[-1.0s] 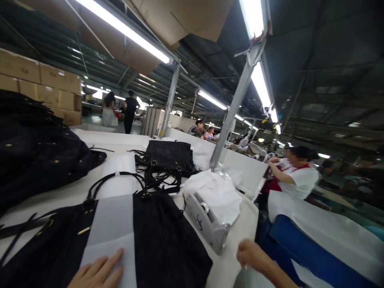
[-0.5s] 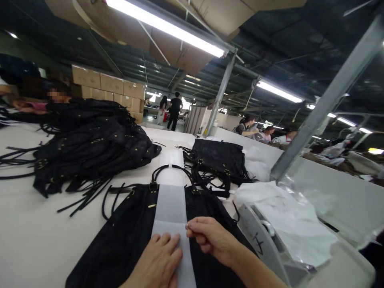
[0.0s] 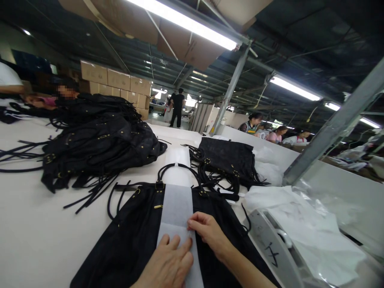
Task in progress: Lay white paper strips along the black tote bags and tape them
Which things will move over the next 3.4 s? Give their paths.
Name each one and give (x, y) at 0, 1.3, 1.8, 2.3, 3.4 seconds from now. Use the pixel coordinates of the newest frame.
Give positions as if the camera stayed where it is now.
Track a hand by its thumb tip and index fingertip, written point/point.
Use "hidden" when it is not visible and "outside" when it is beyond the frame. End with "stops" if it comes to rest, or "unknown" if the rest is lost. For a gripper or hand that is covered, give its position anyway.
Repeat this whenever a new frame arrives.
piece of clear tape: hidden hidden hidden outside (164, 221)
right hand: (189, 222)/(189, 227) (305, 241)/(309, 251) (334, 268)/(338, 277) outside (163, 221)/(164, 223)

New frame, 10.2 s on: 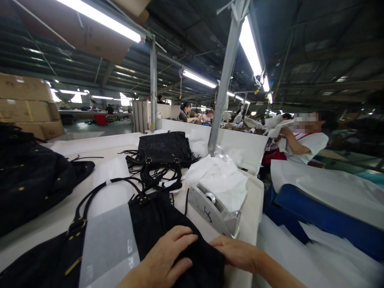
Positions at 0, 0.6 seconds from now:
left hand: (189, 262)/(200, 242) outside/(210, 256)
right hand: (212, 255)/(218, 264) (214, 253)/(199, 248)

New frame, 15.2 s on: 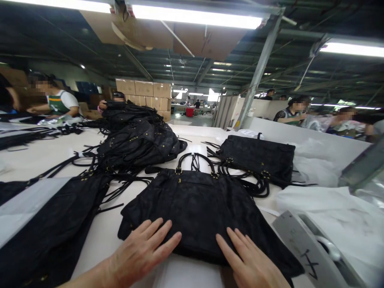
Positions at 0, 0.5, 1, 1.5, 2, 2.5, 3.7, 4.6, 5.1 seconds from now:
black tote bag: (201, 214) (202, 197) (190, 188) (189, 185) (187, 184) (188, 185) stops
left hand: (160, 246)/(180, 240) (192, 215)/(190, 213) (202, 179)/(201, 171) (196, 176)/(194, 171) (196, 176)/(195, 171) (195, 177)/(192, 170) (196, 175)/(194, 170) (196, 175)/(197, 173) (197, 175)/(197, 173)

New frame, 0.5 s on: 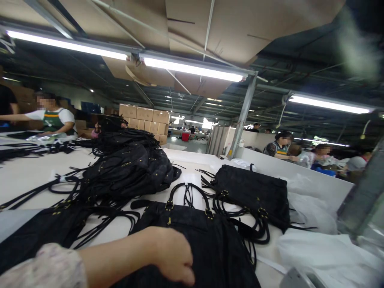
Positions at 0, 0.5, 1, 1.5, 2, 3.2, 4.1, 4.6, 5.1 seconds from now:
black tote bag: (195, 244) (182, 229) (181, 224) stops
left hand: (182, 273)/(180, 269) (196, 217)/(195, 207) (189, 212)/(187, 205) (189, 213)/(189, 205) (189, 213)/(186, 204) (189, 212)/(188, 204) (190, 211)/(191, 209) stops

